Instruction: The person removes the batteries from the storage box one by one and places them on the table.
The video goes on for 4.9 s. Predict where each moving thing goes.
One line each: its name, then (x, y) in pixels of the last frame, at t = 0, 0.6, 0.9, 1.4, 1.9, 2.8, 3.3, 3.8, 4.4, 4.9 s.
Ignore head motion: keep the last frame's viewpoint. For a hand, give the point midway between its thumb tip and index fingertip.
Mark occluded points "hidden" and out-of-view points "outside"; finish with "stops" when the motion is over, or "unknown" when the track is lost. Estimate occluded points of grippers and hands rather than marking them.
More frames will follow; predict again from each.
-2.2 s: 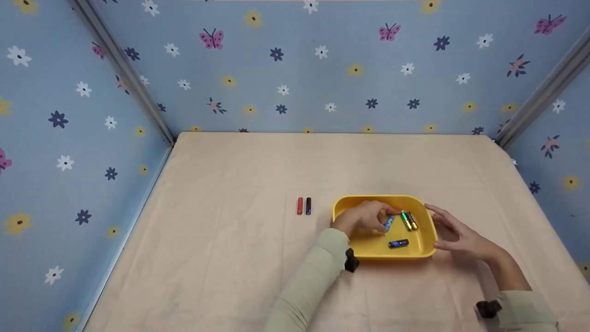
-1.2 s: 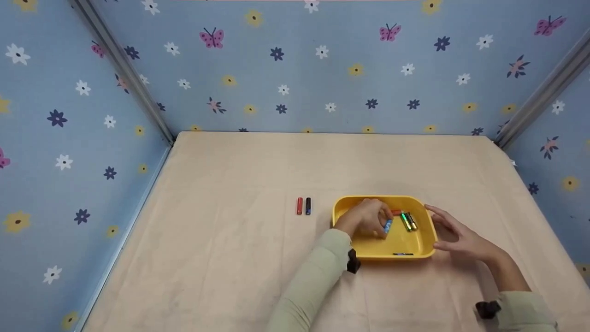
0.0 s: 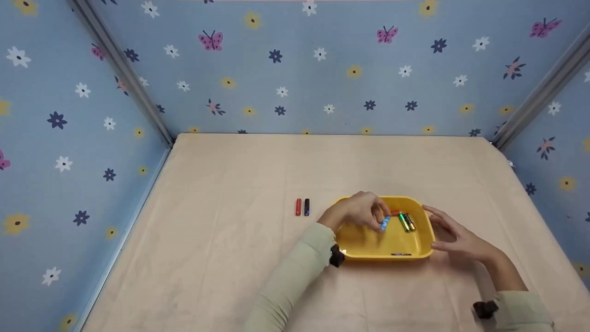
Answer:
light blue battery: (384, 224) (371, 217) (356, 210) (337, 207) (314, 205) (302, 205) stops
left hand: (378, 221) (364, 213) (350, 207) (331, 203) (308, 201) (297, 201) (297, 202) (297, 203) (297, 200) (304, 192)

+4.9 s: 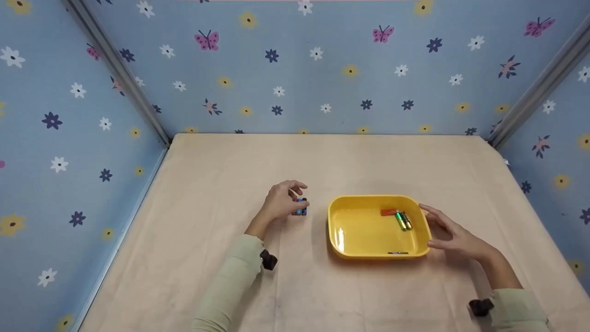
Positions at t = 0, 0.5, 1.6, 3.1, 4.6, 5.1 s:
orange-red battery: (388, 212) (388, 212) (388, 212) (388, 212) (397, 221) (396, 227)
left hand: (301, 192) (313, 185) (354, 196) (378, 207) (391, 213) (391, 222)

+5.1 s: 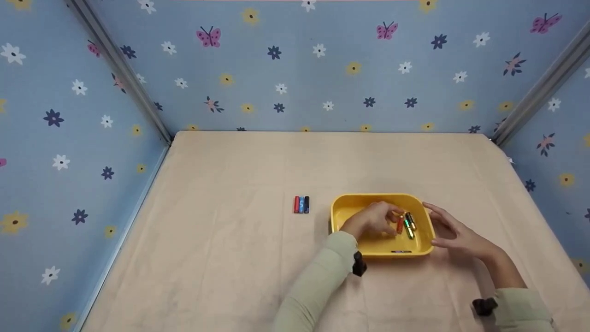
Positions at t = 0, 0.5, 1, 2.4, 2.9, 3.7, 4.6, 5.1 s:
orange-red battery: (399, 225) (399, 224) (399, 224) (401, 216) (394, 207) (368, 194) (326, 186) (303, 185)
left hand: (394, 221) (396, 222) (393, 223) (394, 214) (387, 203) (362, 191) (319, 184) (297, 183)

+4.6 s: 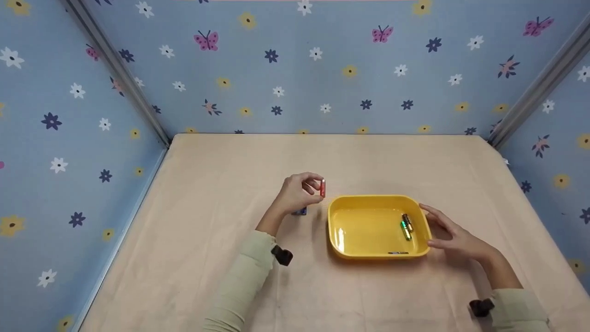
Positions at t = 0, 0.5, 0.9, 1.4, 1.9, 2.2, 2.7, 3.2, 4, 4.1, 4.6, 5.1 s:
orange-red battery: (323, 188) (300, 187) (289, 187) (288, 196) (288, 204) stops
left hand: (316, 185) (294, 185) (283, 184) (283, 193) (281, 200) (282, 201) (284, 202) (283, 202) (279, 189) (282, 187) (305, 185) (332, 194)

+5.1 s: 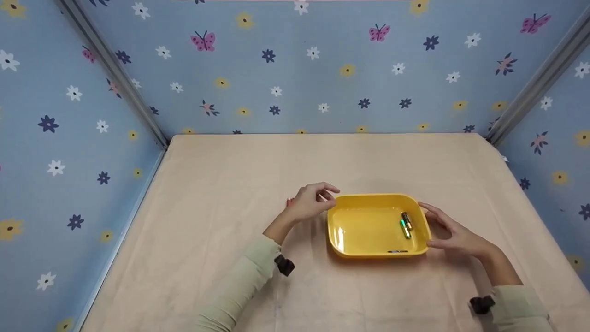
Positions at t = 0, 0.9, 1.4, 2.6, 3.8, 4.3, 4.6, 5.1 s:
dark blue and black battery: (397, 252) (397, 252) (397, 252) (394, 251) (389, 252) (390, 250) (388, 249) (387, 237)
left hand: (330, 194) (377, 215) (386, 230) (386, 246) (378, 249) (381, 248) (380, 245) (378, 234)

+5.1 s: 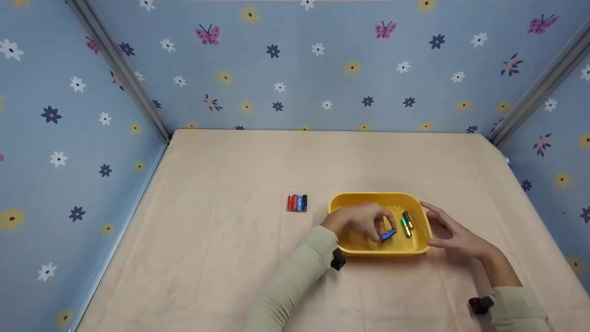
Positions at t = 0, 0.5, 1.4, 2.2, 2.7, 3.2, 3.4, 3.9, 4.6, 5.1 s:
dark blue and black battery: (388, 235) (385, 220) (366, 205) (326, 199) (302, 198) (285, 194) (284, 195) (284, 201) stops
left hand: (379, 232) (376, 217) (358, 201) (320, 196) (296, 196) (279, 191) (277, 193) (276, 198) stops

